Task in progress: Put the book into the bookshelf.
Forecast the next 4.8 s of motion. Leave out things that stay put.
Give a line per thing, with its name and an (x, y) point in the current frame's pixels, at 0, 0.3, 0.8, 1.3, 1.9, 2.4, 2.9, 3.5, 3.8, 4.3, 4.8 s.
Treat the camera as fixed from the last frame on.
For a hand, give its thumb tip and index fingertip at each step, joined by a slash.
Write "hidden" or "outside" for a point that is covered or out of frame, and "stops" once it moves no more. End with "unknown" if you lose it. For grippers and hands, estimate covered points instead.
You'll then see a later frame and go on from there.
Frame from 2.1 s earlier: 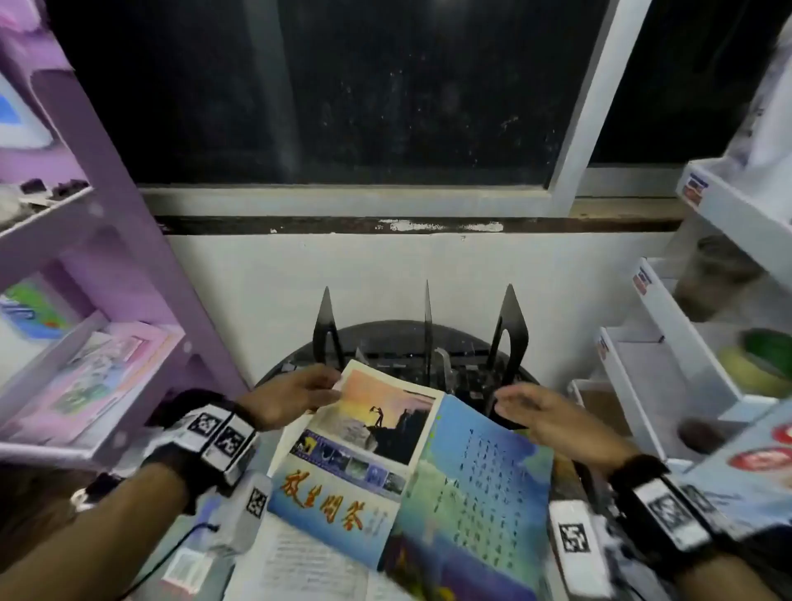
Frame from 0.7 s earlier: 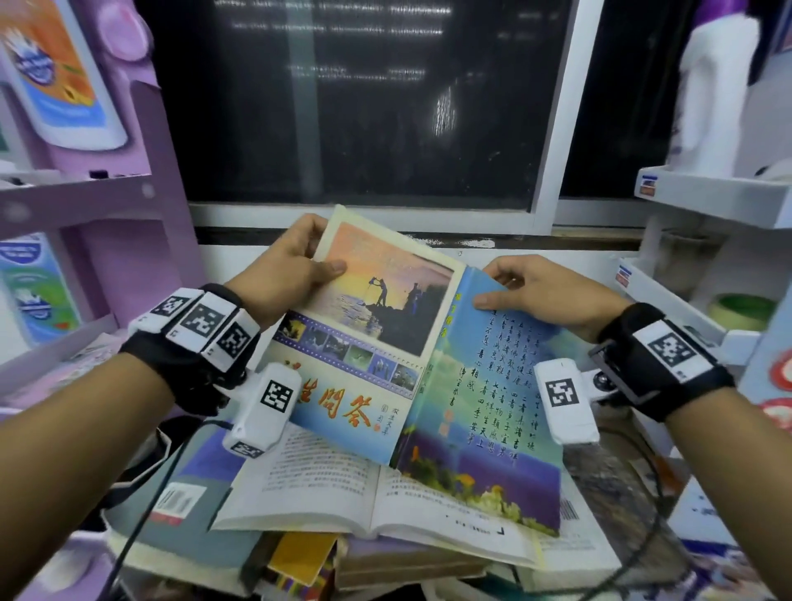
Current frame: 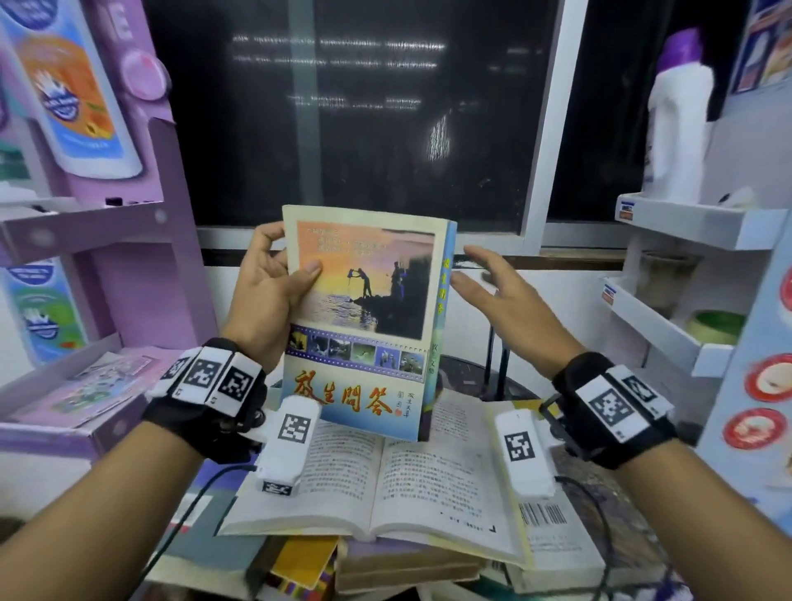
blue paperback with sunset cover: (365, 322) (371, 339) (401, 350) (380, 343) (368, 325) (385, 304) (387, 279) (367, 308) (354, 323) (340, 336) (333, 331)
left hand: (319, 265)/(304, 233) (332, 277)/(319, 247) (369, 281)/(364, 252) (345, 245)/(351, 237) (347, 229)/(343, 214) (338, 255)/(337, 232) (328, 290)/(331, 286) (327, 309)/(331, 307) (327, 312)/(334, 309) (328, 312)/(334, 307) (310, 324)/(329, 308)
right hand: (453, 270)/(459, 245) (445, 271)/(423, 260) (418, 288)/(418, 260) (379, 280)/(388, 247) (381, 299)/(367, 234) (421, 261)/(405, 222) (410, 244)/(410, 221) (386, 278)/(383, 264) (366, 291)/(370, 281) (339, 304)/(341, 301) (318, 336)/(332, 281)

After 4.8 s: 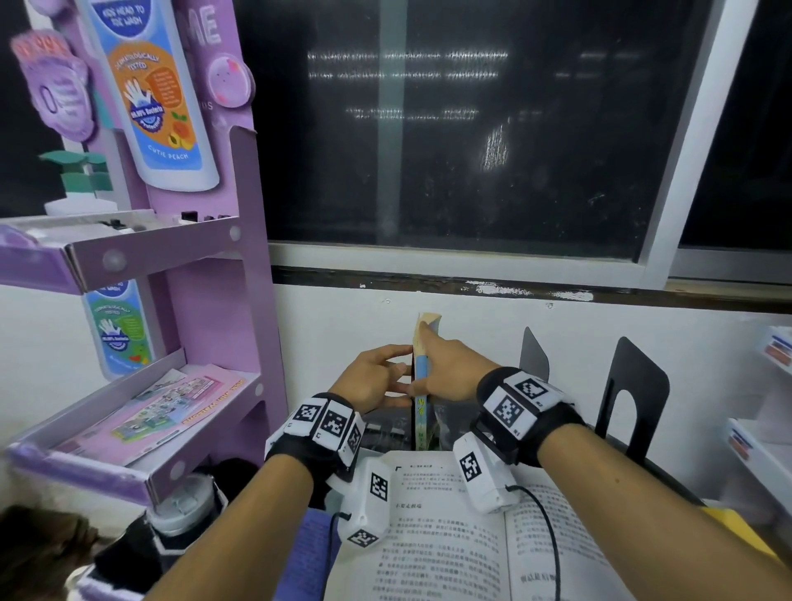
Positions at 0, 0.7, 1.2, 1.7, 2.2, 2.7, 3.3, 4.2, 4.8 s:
pale yellow paperback: (501, 535) (501, 535) (501, 535) (501, 535) (501, 535) (501, 535) (492, 556) (523, 446) (529, 456)
left hand: (396, 371)/(418, 351) (392, 384)/(413, 361) (406, 402)/(408, 398) (429, 456)/(426, 453) (429, 492)/(423, 447) (425, 503)/(412, 463) (420, 489)/(404, 458) (449, 381)/(420, 340) (469, 375)/(440, 340)
right hand: (406, 388)/(421, 316) (404, 395)/(414, 327) (435, 403)/(440, 337) (520, 464)/(526, 434) (570, 525)/(588, 502) (572, 515)/(590, 482) (561, 472)/(573, 438) (636, 390)/(652, 355) (668, 388)/(691, 334)

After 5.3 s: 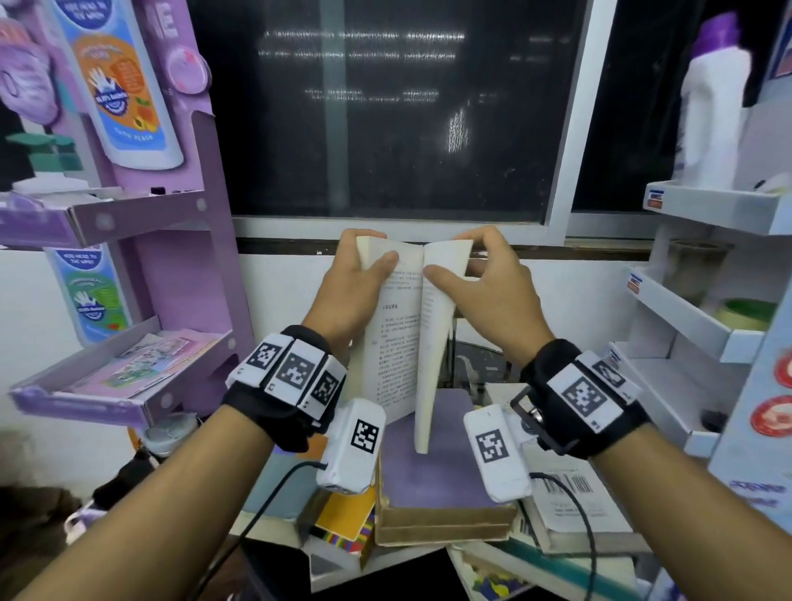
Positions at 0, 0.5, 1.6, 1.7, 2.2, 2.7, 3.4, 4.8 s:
pale yellow paperback: (415, 335) (390, 349) (416, 352) (418, 354) (419, 362) (421, 366) (437, 333) (381, 325)
left hand: (392, 246)/(387, 240) (398, 247)/(383, 242) (382, 261)/(386, 263) (387, 261)/(389, 264) (394, 259)/(395, 253) (393, 255)/(401, 249) (358, 284)/(358, 274) (362, 290)/(365, 284)
right hand: (428, 265)/(453, 244) (377, 299)/(395, 262) (427, 293)/(458, 264) (430, 292)/(464, 265) (427, 308)/(421, 266) (428, 303)/(420, 257) (449, 273)/(446, 245) (377, 292)/(383, 271)

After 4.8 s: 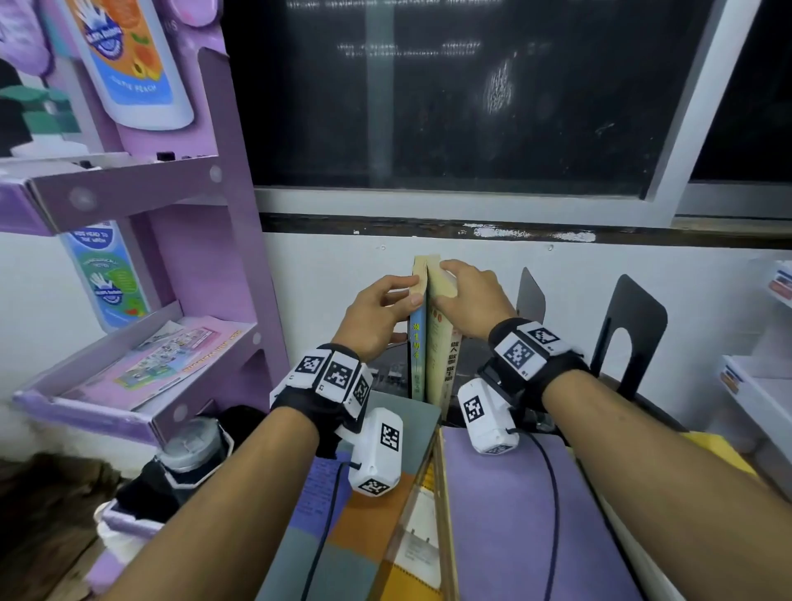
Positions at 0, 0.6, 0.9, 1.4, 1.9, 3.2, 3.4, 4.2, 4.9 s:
gray-green book with purple and orange squares: (340, 508) (340, 508) (340, 508) (340, 508) (340, 508) (340, 508) (340, 508) (324, 491) (320, 484)
left hand: (418, 293)/(421, 282) (418, 295)/(420, 283) (417, 295)/(419, 283) (416, 295)/(417, 284) (421, 295)/(422, 279) (387, 393)/(369, 367) (351, 412)/(333, 387) (315, 447)/(291, 451) (294, 439)/(299, 431)
right hand: (436, 294)/(442, 264) (422, 343)/(435, 271) (418, 343)/(429, 282) (413, 346)/(422, 286) (424, 350)/(442, 273) (415, 419)/(436, 359) (380, 427)/(411, 370) (389, 437)/(434, 432) (384, 439)/(413, 415)

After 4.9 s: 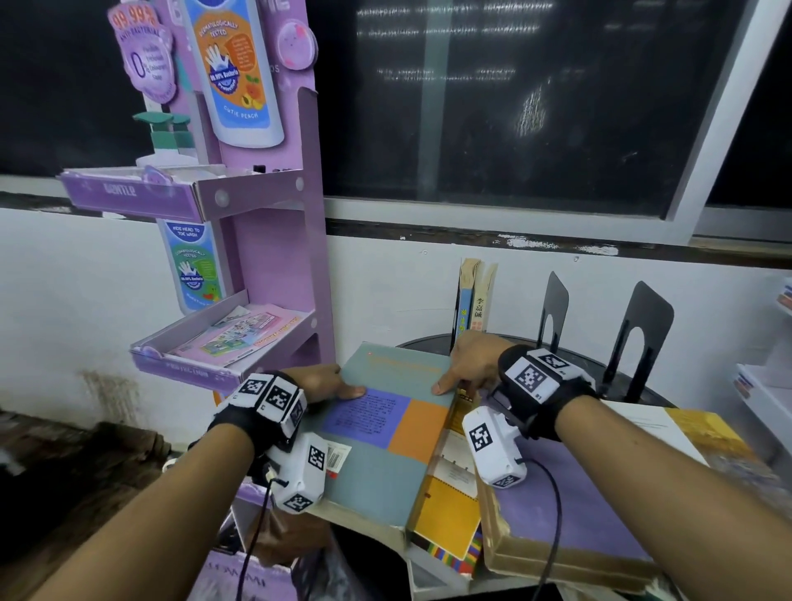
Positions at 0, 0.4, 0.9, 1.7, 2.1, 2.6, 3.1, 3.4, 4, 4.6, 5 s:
gray-green book with purple and orange squares: (377, 427) (368, 392) (387, 358) (399, 357) (502, 325) (611, 312) (565, 305) (538, 302) (514, 310) (492, 320) (490, 320)
left hand: (362, 388)/(363, 386) (348, 350)/(356, 350) (352, 331)/(344, 300) (365, 279)/(358, 257) (459, 233)/(458, 218) (475, 269)/(463, 254) (508, 283)/(494, 269) (488, 282)/(478, 263) (475, 282)/(467, 261) (473, 280)/(460, 263) (486, 274)/(468, 268)
right hand: (433, 392)/(454, 380) (421, 348)/(440, 317) (430, 295)/(460, 260) (432, 300)/(427, 259) (538, 239)/(541, 198) (617, 226)/(634, 199) (568, 237)/(588, 221) (544, 241)/(562, 230) (515, 265)/(528, 260) (478, 278)/(494, 269) (475, 324)/(496, 256)

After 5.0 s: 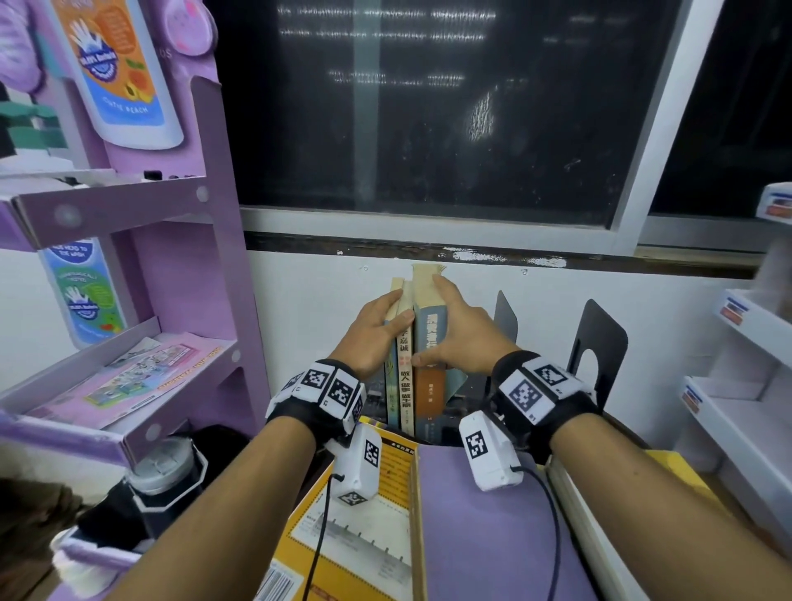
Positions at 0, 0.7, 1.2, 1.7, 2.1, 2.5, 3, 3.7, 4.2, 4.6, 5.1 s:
thick purple book: (495, 527) (495, 527) (495, 527) (495, 527) (480, 523) (476, 521) (472, 519) (463, 405) (442, 409) (442, 416) (429, 428)
left hand: (421, 304)/(405, 291) (412, 304)/(409, 291) (420, 308)/(404, 290) (411, 365)/(388, 338) (455, 436)/(430, 422) (468, 499)/(428, 444) (456, 501)/(434, 448) (463, 388)/(450, 319) (434, 404)/(419, 339) (430, 415)/(410, 331) (404, 368)/(410, 341)
right hand: (412, 362)/(435, 279) (400, 358)/(423, 282) (418, 363)/(439, 279) (455, 399)/(470, 358) (480, 468)/(500, 446) (504, 530)/(511, 458) (505, 535)/(506, 455) (499, 430)/(535, 339) (470, 422)/(513, 334) (466, 412)/(505, 340) (454, 430)/(464, 359)

